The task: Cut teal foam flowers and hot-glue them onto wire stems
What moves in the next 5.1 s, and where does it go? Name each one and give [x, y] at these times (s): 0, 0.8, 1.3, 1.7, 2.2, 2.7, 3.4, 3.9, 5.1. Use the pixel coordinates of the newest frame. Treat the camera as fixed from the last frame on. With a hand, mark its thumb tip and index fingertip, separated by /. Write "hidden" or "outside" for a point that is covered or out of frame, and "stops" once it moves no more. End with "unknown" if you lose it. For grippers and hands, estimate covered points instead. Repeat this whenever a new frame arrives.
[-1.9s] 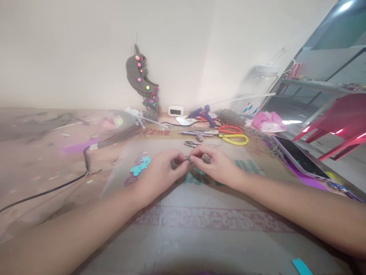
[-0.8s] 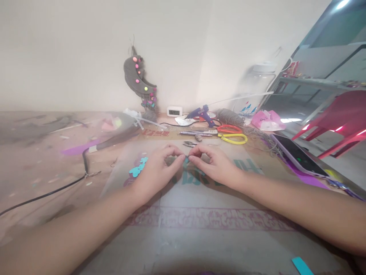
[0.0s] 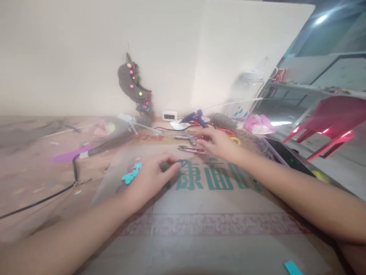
pink thread snips: [192, 150] [207, 119] [193, 141] [189, 156] [188, 159] stops
right hand: [197, 140]/[194, 138] [204, 127]/[202, 121] [200, 141]/[186, 143] [192, 157]/[181, 153] [191, 159]/[180, 157] [193, 164]/[180, 160] [192, 164]/[182, 162] [192, 160]/[182, 156] [191, 162]/[181, 158]

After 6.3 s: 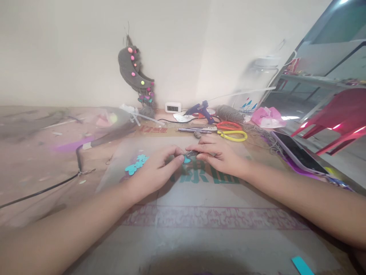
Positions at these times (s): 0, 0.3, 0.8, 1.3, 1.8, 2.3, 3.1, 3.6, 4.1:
pink thread snips: [193, 154] [194, 154] [194, 153] [196, 149] [198, 140] [193, 144] stops
left hand: [184, 156]/[182, 164] [184, 157]/[182, 166] [184, 156]/[181, 166] [183, 155]/[180, 165] [183, 156]/[181, 164] [184, 156]/[183, 163] [184, 154]/[187, 157] [184, 153]/[183, 164] [185, 157]/[182, 165]
right hand: [197, 156]/[185, 152] [197, 156]/[185, 153] [196, 156]/[186, 154] [197, 152]/[186, 145] [198, 145]/[190, 133] [194, 147]/[194, 153] [192, 154]/[194, 159] stops

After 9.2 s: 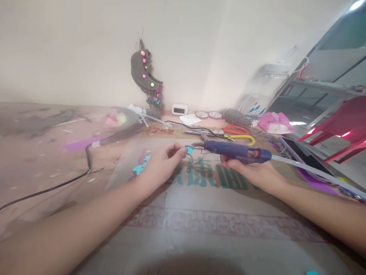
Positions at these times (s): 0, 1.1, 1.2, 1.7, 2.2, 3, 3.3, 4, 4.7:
blue hot glue gun: hidden [227, 160] [227, 160] [227, 161] [227, 160] [227, 158] [228, 157] [228, 150] [212, 103]

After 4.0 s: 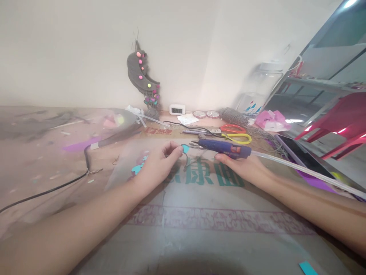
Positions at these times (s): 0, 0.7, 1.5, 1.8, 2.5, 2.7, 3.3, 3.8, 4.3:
small teal foam cutout with twine: [185, 149] [185, 149] [186, 150] [186, 150] [185, 147] [185, 149] [189, 154] [193, 156] [192, 156]
blue hot glue gun: [224, 148] [208, 102] [200, 112] stops
left hand: [183, 148]/[180, 156] [184, 147]/[180, 156] [185, 147]/[180, 157] [185, 147]/[180, 157] [183, 147]/[181, 155] [183, 148]/[179, 156] [187, 154]/[183, 162] [190, 153]/[186, 168] [189, 160]/[189, 168]
right hand: [214, 153]/[214, 154] [208, 107]/[210, 108] [206, 119]/[207, 115] [208, 121]/[209, 116] [185, 160]/[187, 155] [191, 158]/[195, 159] [195, 151]/[194, 154] [194, 152]/[199, 161] [194, 152]/[198, 160]

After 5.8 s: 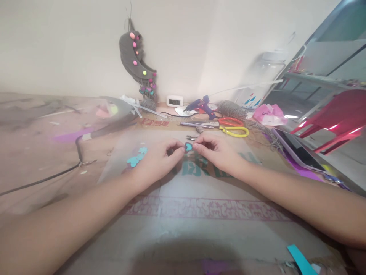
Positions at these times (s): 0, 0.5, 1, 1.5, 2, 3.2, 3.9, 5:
small teal foam cutout with twine: [188, 147] [189, 146] [190, 144] [189, 145] [189, 145] [187, 143] [192, 141] [195, 136]
left hand: [184, 150]/[184, 159] [187, 151]/[185, 158] [188, 150]/[188, 157] [188, 148]/[184, 157] [188, 147]/[184, 155] [187, 149]/[182, 157] [185, 148]/[189, 144] [181, 148]/[185, 147]
right hand: [192, 145]/[194, 151] [192, 145]/[194, 150] [194, 145]/[195, 149] [194, 143]/[194, 150] [194, 145]/[193, 150] [194, 144]/[195, 148] [195, 142]/[197, 147] [197, 136]/[202, 143]

